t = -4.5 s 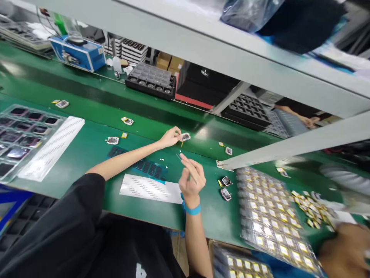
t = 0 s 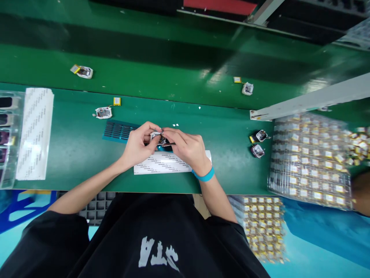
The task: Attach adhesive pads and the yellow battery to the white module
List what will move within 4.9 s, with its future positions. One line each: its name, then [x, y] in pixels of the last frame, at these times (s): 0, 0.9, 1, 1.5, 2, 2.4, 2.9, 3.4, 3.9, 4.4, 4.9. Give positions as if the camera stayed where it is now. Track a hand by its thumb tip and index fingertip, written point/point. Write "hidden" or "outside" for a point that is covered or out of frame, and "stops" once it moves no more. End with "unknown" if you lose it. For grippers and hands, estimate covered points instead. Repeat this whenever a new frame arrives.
white module with attached yellow battery: [158, 138] [157, 139] [157, 139] [159, 140] [165, 146] [175, 144] [169, 170] [169, 170] [178, 160] [184, 147] [182, 147]
metal tweezers: [170, 144] [170, 147] [170, 147] [180, 134] [235, 155] [216, 157] [209, 164] [205, 163] [231, 156] [216, 144] [212, 144]
left hand: [160, 138]/[160, 133] [163, 138]/[158, 135] [162, 137]/[158, 136] [163, 140]/[160, 136] [168, 145]/[165, 144] [177, 145]/[175, 144] [169, 170]/[175, 166] [171, 169]/[174, 164] [181, 160]/[183, 153] [189, 159]/[193, 138] [187, 158]/[192, 139]
right hand: [173, 134]/[162, 134] [172, 137]/[160, 135] [172, 138]/[160, 135] [160, 135]/[160, 136] [261, 136]/[214, 151] [224, 153]/[203, 155] [209, 158]/[195, 160] [203, 159]/[192, 162] [236, 150]/[218, 150] [218, 137]/[200, 143] [214, 136]/[196, 142]

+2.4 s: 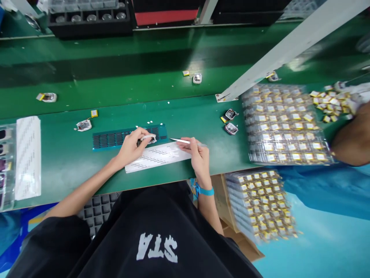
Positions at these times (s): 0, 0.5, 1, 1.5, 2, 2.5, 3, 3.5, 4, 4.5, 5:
white module with attached yellow battery: [149, 139] [149, 163] [150, 163] [149, 150] [151, 138] [150, 139] [151, 140] [152, 139] [161, 146] [163, 146] [134, 123]
metal tweezers: [187, 142] [182, 149] [178, 149] [189, 135] [173, 128] [172, 129] [170, 130] [183, 129] [180, 133] [173, 134] [159, 127]
left hand: [150, 139]/[150, 139] [149, 163]/[154, 158] [150, 162]/[154, 157] [151, 149]/[153, 143] [156, 147]/[158, 129] [155, 146]/[158, 130] [153, 143]/[158, 132] [153, 138]/[156, 136] [158, 144]/[164, 142] [157, 144]/[163, 143] [134, 122]/[136, 123]
right hand: [191, 136]/[179, 143] [178, 143]/[172, 149] [174, 146]/[169, 151] [190, 129]/[180, 134] [171, 121]/[164, 132] [169, 122]/[162, 132] [166, 125]/[161, 133] [181, 127]/[174, 133] [179, 131]/[173, 139] [176, 136]/[168, 136] [157, 127]/[144, 121]

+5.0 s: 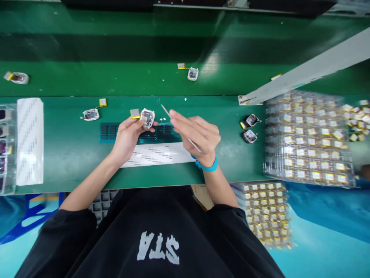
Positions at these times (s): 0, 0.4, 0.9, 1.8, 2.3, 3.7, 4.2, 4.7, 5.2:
white module with attached yellow battery: [147, 118] [139, 118] [165, 138] [133, 112] [131, 112] [134, 113] [136, 115] stops
metal tweezers: [180, 129] [159, 140] [196, 131] [178, 121] [168, 123] [170, 124] [164, 131] [169, 132] [170, 126]
left hand: [148, 118]/[150, 119] [143, 119]/[135, 122] [163, 139]/[161, 140] [138, 105]/[131, 111] [135, 105]/[129, 111] [137, 106]/[131, 111] [140, 109]/[134, 112] [139, 110]/[132, 113] [140, 113]/[133, 117]
right hand: [176, 127]/[166, 121] [161, 142]/[148, 141] [190, 132]/[184, 133] [170, 122]/[166, 130] [159, 123]/[157, 129] [163, 124]/[158, 127] [158, 130]/[155, 127] [166, 130]/[156, 127] [165, 126]/[159, 123]

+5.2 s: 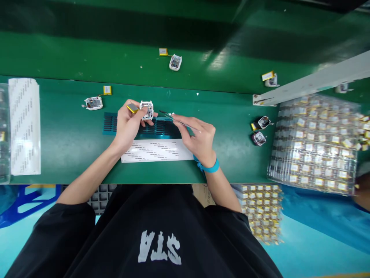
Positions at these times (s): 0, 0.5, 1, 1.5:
metal tweezers: [182, 123] [186, 115] [188, 121] [164, 131]
right hand: [176, 122]/[169, 119] [177, 113]/[171, 119] [180, 119]/[171, 117] [166, 139]/[153, 138]

